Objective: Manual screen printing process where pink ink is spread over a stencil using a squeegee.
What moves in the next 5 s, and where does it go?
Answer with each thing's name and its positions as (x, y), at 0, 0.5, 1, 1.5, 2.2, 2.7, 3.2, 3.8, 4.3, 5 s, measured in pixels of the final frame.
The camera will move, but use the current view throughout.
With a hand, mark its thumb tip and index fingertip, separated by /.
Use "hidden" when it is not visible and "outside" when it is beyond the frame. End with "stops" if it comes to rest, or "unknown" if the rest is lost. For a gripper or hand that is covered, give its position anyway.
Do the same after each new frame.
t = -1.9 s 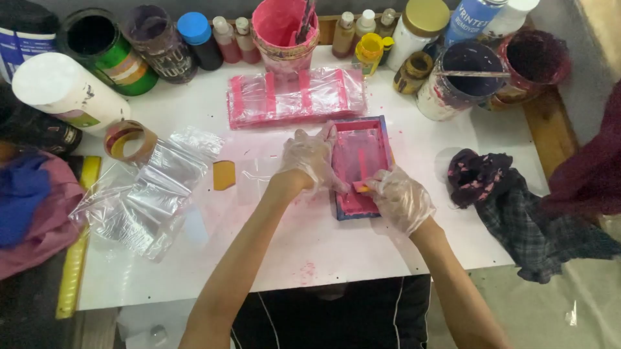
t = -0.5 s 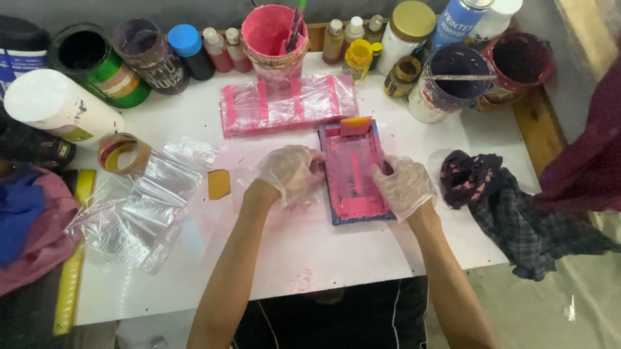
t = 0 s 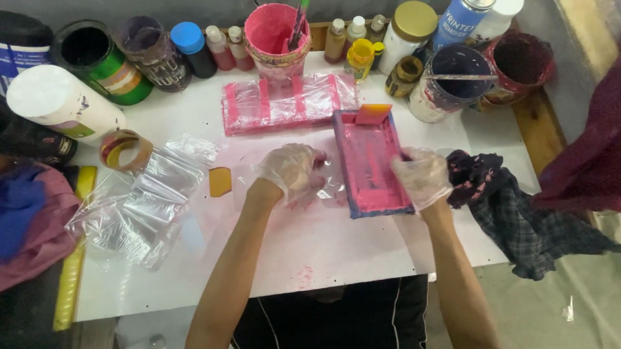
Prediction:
blue screen printing frame with pink ink: (374, 162) (427, 137) (416, 140) (342, 175) (331, 178) stops
small orange squeegee: (373, 114) (435, 79) (423, 82) (341, 125) (329, 133) (329, 133) (329, 133) (320, 138) (331, 181) (327, 138)
left hand: (329, 183)/(320, 166) (319, 165)/(325, 160) (324, 176)/(329, 161) (308, 127)/(302, 127) (305, 142)/(298, 130) (309, 141)/(296, 133) (309, 147)/(296, 139) (311, 209)/(299, 148) stops
right hand: (386, 158)/(392, 154) (456, 133)/(456, 129) (437, 140)/(445, 132) (362, 166)/(369, 160) (349, 174)/(354, 169) (350, 174)/(355, 170) (362, 151)/(365, 144) (320, 141)/(330, 137) (330, 174)/(334, 167) (322, 143)/(324, 133)

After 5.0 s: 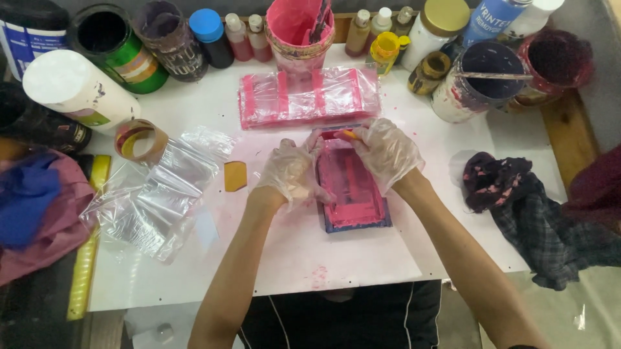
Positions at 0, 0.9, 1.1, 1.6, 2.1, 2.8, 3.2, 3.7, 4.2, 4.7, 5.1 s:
small orange squeegee: (349, 135) (357, 130) (367, 131) (361, 133) (360, 130) (345, 134) (343, 131) (339, 127) (338, 126) (378, 110) (390, 116)
left hand: (328, 205)/(319, 146) (336, 199)/(320, 139) (318, 159)/(309, 122) (329, 153)/(316, 140) (328, 150)/(315, 132) (309, 166)/(307, 163) (317, 204)/(317, 173) (338, 201)/(315, 179) (332, 201)/(316, 176) (311, 167)/(309, 154) (322, 141)/(312, 124)
right hand: (344, 140)/(345, 130) (353, 137)/(358, 127) (359, 135)/(370, 125) (359, 137)/(366, 126) (358, 132)/(363, 121) (347, 135)/(349, 127) (347, 135)/(348, 127) (345, 131)/(345, 122) (343, 130)/(345, 120) (383, 113)/(382, 110) (395, 116)/(387, 113)

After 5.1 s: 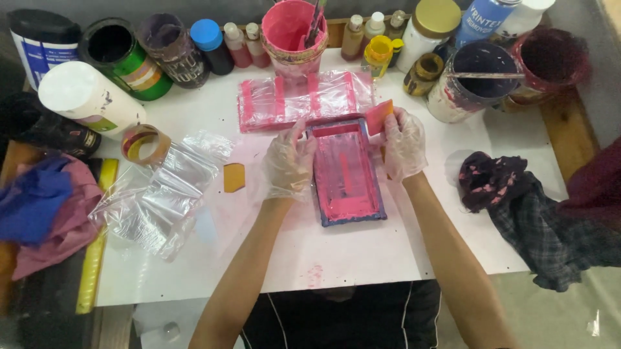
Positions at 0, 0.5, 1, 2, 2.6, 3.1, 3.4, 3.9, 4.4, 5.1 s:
small orange squeegee: (379, 116) (396, 125) (385, 130) (384, 132) (386, 132) (375, 128) (339, 129) (344, 162) (342, 163) (346, 197)
left hand: (315, 142)/(305, 125) (324, 149)/(308, 120) (321, 136)/(310, 123) (309, 147)/(304, 121) (322, 172)/(314, 125) (331, 194)/(314, 130) (330, 197)/(314, 133) (328, 193)/(315, 133) stops
right hand: (384, 116)/(377, 114) (378, 123)/(380, 119) (398, 131)/(391, 129) (391, 132)/(390, 128) (396, 131)/(391, 126) (385, 119)/(385, 119) (348, 138)/(350, 138) (356, 158)/(359, 157) (357, 158)/(359, 155) (363, 184)/(365, 180)

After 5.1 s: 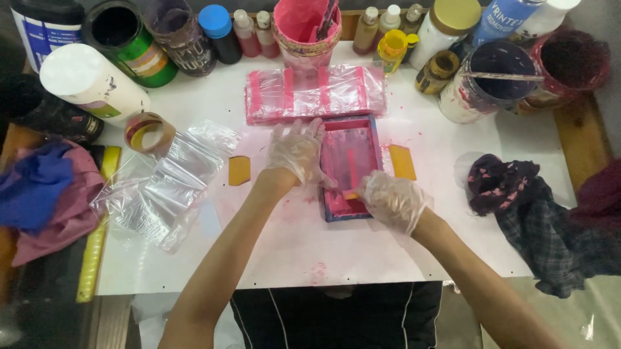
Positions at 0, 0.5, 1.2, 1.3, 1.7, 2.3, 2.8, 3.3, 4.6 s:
small orange squeegee: (352, 195) (348, 139) (355, 192) (352, 185) (344, 133) (349, 185) (348, 162) (342, 141) (347, 133)
left hand: (334, 189)/(324, 127) (327, 182)/(326, 127) (333, 187)/(323, 126) (330, 184)/(325, 125) (325, 170)/(331, 127) (330, 182)/(326, 127) (327, 184)/(323, 126) (322, 171)/(330, 128) (326, 175)/(329, 125)
right hand: (370, 182)/(372, 178) (358, 140)/(360, 134) (373, 181)/(376, 174) (369, 174)/(372, 167) (352, 133)/(355, 124) (365, 177)/(368, 166) (360, 156)/(363, 144) (350, 142)/(353, 128) (352, 130)/(357, 114)

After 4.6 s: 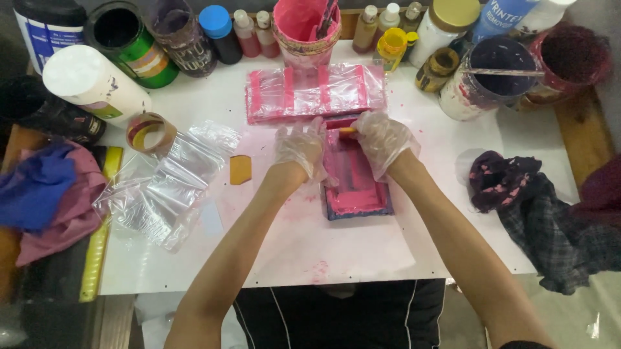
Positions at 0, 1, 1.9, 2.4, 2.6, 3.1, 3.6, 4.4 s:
blue screen printing frame with pink ink: (355, 167) (354, 165) (354, 164) (355, 164) (353, 163) (337, 160) (313, 158) (324, 165)
small orange squeegee: (347, 131) (345, 120) (350, 117) (350, 117) (352, 116) (337, 112) (313, 108) (325, 112)
left hand: (327, 173)/(329, 123) (335, 188)/(324, 123) (316, 131)/(314, 116) (335, 141)/(321, 151) (336, 140)/(324, 152) (318, 135)/(310, 145) (289, 134)/(284, 139) (303, 140)/(295, 147)
right hand: (352, 128)/(357, 111) (354, 122)/(359, 103) (397, 139)/(402, 111) (390, 148)/(395, 114) (390, 148)/(393, 115) (391, 149)/(393, 116) (389, 150)/(389, 117) (404, 128)/(401, 116)

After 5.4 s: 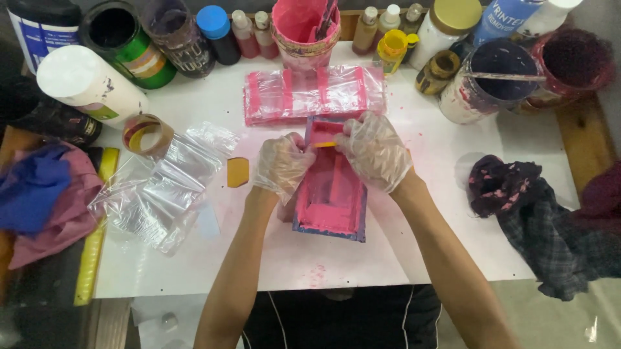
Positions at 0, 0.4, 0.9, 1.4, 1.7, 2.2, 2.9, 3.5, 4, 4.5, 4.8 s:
blue screen printing frame with pink ink: (333, 178) (351, 161) (393, 132) (359, 174) (354, 174) stops
small orange squeegee: (325, 140) (362, 112) (418, 65) (366, 123) (356, 126) (354, 127) (358, 143) (355, 180) (357, 186) (350, 153) (351, 165)
left hand: (317, 149)/(306, 153) (327, 130)/(318, 137) (350, 97)/(350, 105) (336, 149)/(326, 158) (330, 149)/(321, 159) stops
right hand: (332, 143)/(339, 142) (363, 119)/(371, 108) (431, 73)/(429, 77) (368, 130)/(374, 122) (356, 130)/(363, 121) (357, 131)/(364, 121) (368, 148)/(364, 144) (370, 184)/(365, 177) (367, 188)/(365, 178) (359, 154)/(357, 143) (360, 160)/(357, 148)

